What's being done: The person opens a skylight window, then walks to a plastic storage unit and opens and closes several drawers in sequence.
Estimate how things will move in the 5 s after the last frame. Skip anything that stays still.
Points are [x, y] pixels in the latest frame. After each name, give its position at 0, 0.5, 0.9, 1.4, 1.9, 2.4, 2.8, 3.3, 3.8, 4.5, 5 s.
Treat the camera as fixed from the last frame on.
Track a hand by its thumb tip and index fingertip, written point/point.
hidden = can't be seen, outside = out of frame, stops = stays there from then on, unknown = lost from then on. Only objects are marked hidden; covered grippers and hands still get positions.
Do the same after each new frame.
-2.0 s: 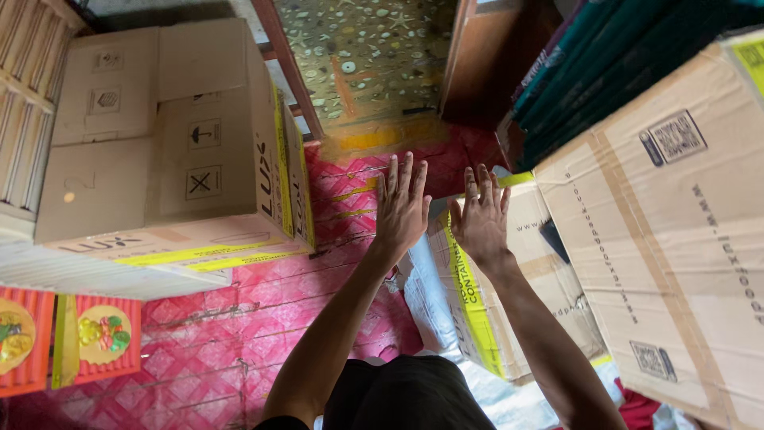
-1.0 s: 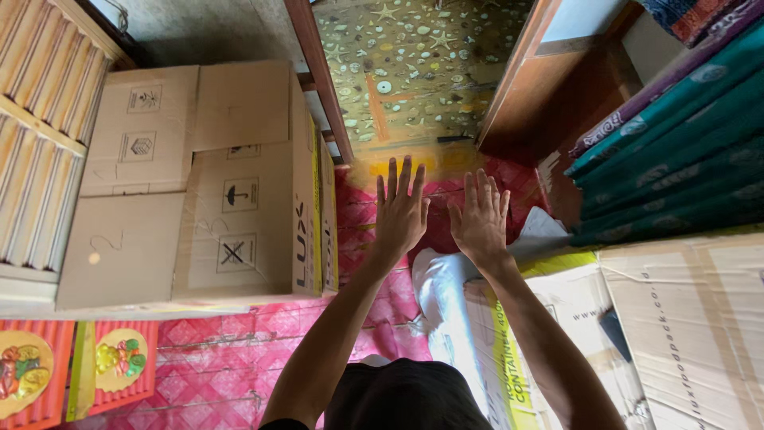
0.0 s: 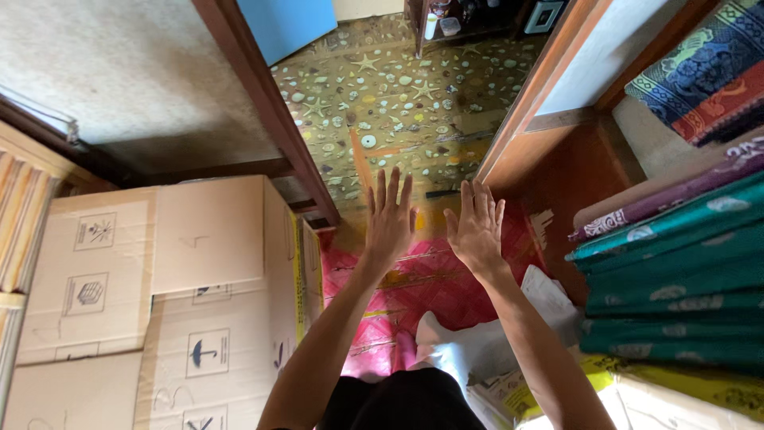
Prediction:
left hand: [413, 208]/[408, 175] [432, 142]/[427, 108] [439, 83]/[440, 50] [442, 46]/[445, 15] [470, 3]/outside outside outside outside outside outside outside
right hand: [448, 211]/[467, 183] [454, 144]/[473, 119] [458, 93]/[481, 70] [459, 55]/[481, 38] [485, 6]/outside outside outside outside outside outside outside

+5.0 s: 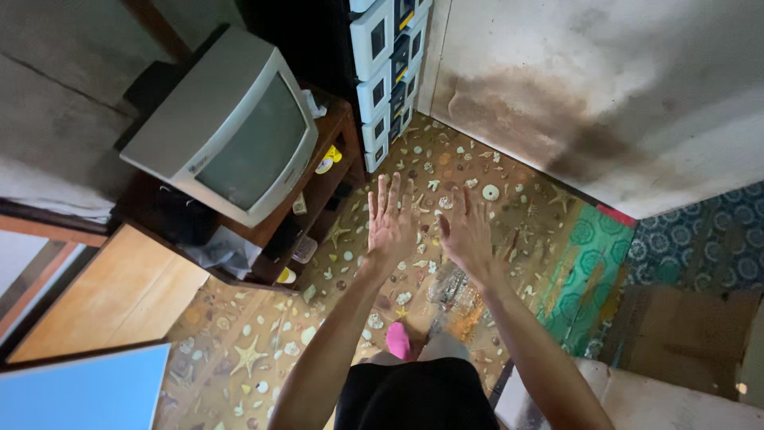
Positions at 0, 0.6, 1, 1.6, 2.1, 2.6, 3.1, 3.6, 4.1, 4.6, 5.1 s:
left hand: [415, 220]/[404, 184] [423, 140]/[411, 110] [443, 94]/[431, 63] [442, 58]/[430, 28] [432, 13]/outside [430, 1]/outside outside outside outside outside outside
right hand: [436, 215]/[457, 185] [437, 145]/[455, 115] [459, 94]/[473, 66] [458, 59]/[468, 31] [448, 16]/outside [444, 3]/outside outside outside outside outside outside

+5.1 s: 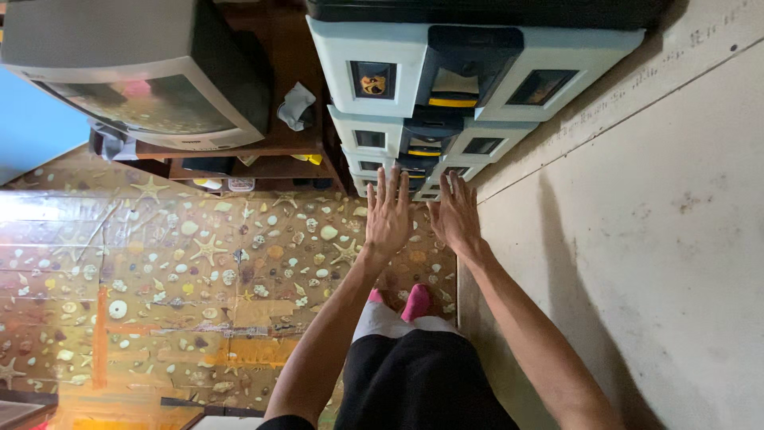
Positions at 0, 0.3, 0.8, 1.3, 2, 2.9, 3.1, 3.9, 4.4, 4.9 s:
light blue plastic drawer: [414, 192] [414, 192] [414, 192] [414, 192] [414, 192] [414, 192] [414, 192] [400, 201] stops
left hand: [412, 202]/[401, 168] [404, 207]/[393, 174] [404, 221]/[392, 188] [403, 223]/[393, 199] [400, 220]/[392, 201] [399, 211]/[390, 200] [398, 205]/[391, 204] [399, 196]/[401, 202] stops
right hand: [429, 201]/[445, 173] [424, 206]/[440, 179] [419, 215]/[433, 190] [420, 219]/[433, 197] [414, 219]/[423, 201] [411, 216]/[413, 202] [406, 213]/[412, 199] [403, 194]/[406, 197] stops

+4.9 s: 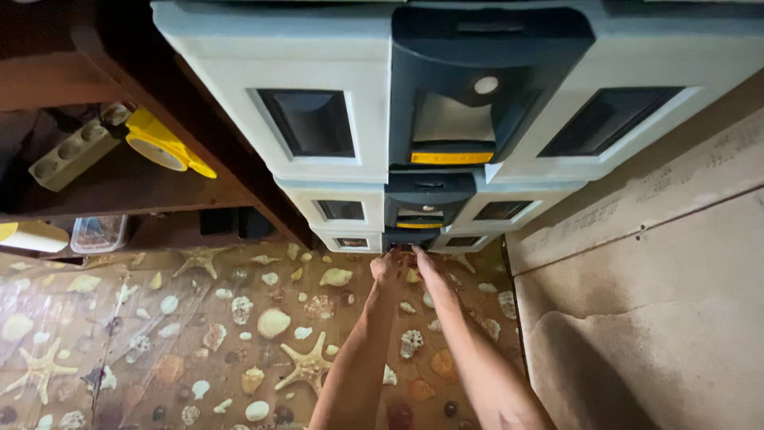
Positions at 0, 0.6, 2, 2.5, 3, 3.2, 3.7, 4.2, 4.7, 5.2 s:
light blue plastic drawer: [406, 242] [411, 261] [410, 276] [412, 274] [411, 286] [410, 294] [409, 320] [410, 334] [419, 331] [419, 331]
left hand: [398, 243]/[403, 250] [396, 262]/[398, 271] [404, 307]/[387, 275] [376, 281]/[371, 248] [383, 300]/[374, 262] [384, 315]/[371, 276] [377, 329]/[368, 304] [366, 335]/[366, 312] [394, 282]/[374, 269] [408, 228]/[410, 238]
right hand: [408, 235]/[411, 248] [410, 261]/[403, 266] [432, 295]/[447, 268] [447, 284]/[457, 253] [459, 284]/[465, 273] [458, 295]/[459, 272] [462, 328]/[461, 304] [458, 342]/[458, 319] [431, 294]/[450, 274] [433, 224]/[432, 230]

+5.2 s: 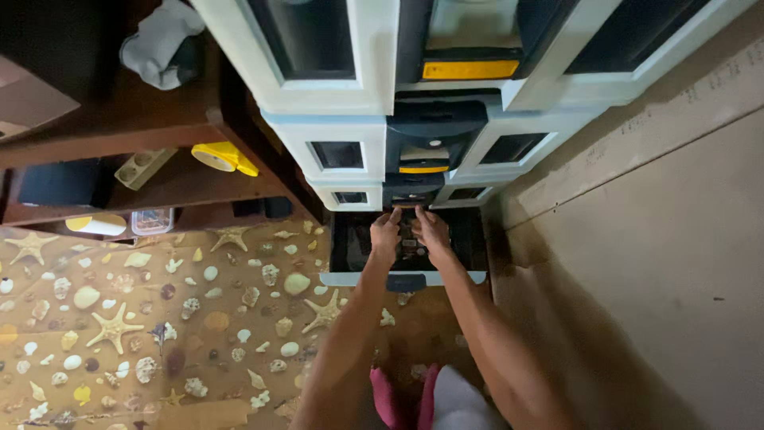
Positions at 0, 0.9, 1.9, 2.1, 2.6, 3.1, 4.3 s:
light blue plastic drawer: [408, 197] [409, 194] [414, 219] [414, 230] [414, 236] [416, 239] [415, 229]
left hand: [399, 208]/[401, 215] [397, 201]/[399, 209] [398, 227]/[398, 224] [397, 239]/[399, 236] [400, 247]/[394, 245] [405, 276]/[400, 268] [372, 229]/[369, 205]
right hand: [416, 205]/[416, 209] [417, 198]/[411, 207] [420, 224]/[412, 230] [420, 235]/[409, 241] [419, 251]/[425, 247] [432, 270]/[450, 247] [457, 236]/[464, 208]

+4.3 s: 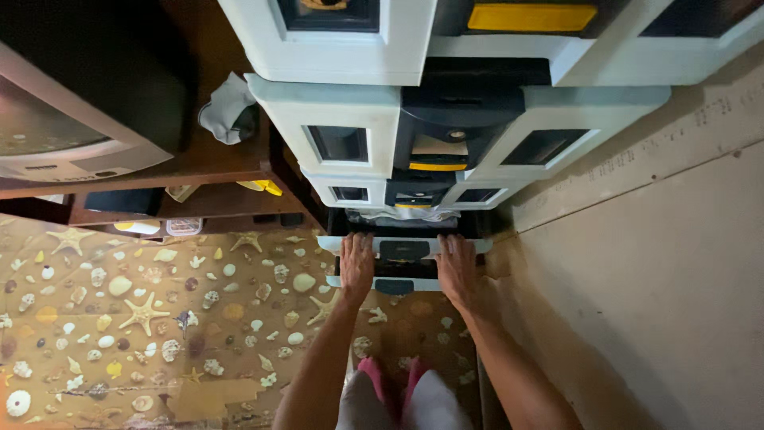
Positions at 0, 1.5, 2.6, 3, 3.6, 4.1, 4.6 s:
light blue plastic drawer: [403, 250] [405, 287] [412, 286] stops
light blue plastic drawer: [414, 195] [414, 195] [414, 195] [414, 195] [418, 204] [419, 233] [420, 235]
left hand: [371, 249]/[370, 231] [377, 294]/[370, 268] [406, 199]/[406, 206] [405, 201]/[407, 206] [404, 214]/[407, 221] [401, 241]/[408, 241] [408, 252]/[404, 257]
right hand: [435, 256]/[441, 236] [440, 290]/[443, 271] [423, 198]/[415, 206] [422, 198]/[414, 206] [422, 214]/[415, 220] [423, 242]/[414, 249] [428, 260]/[426, 257]

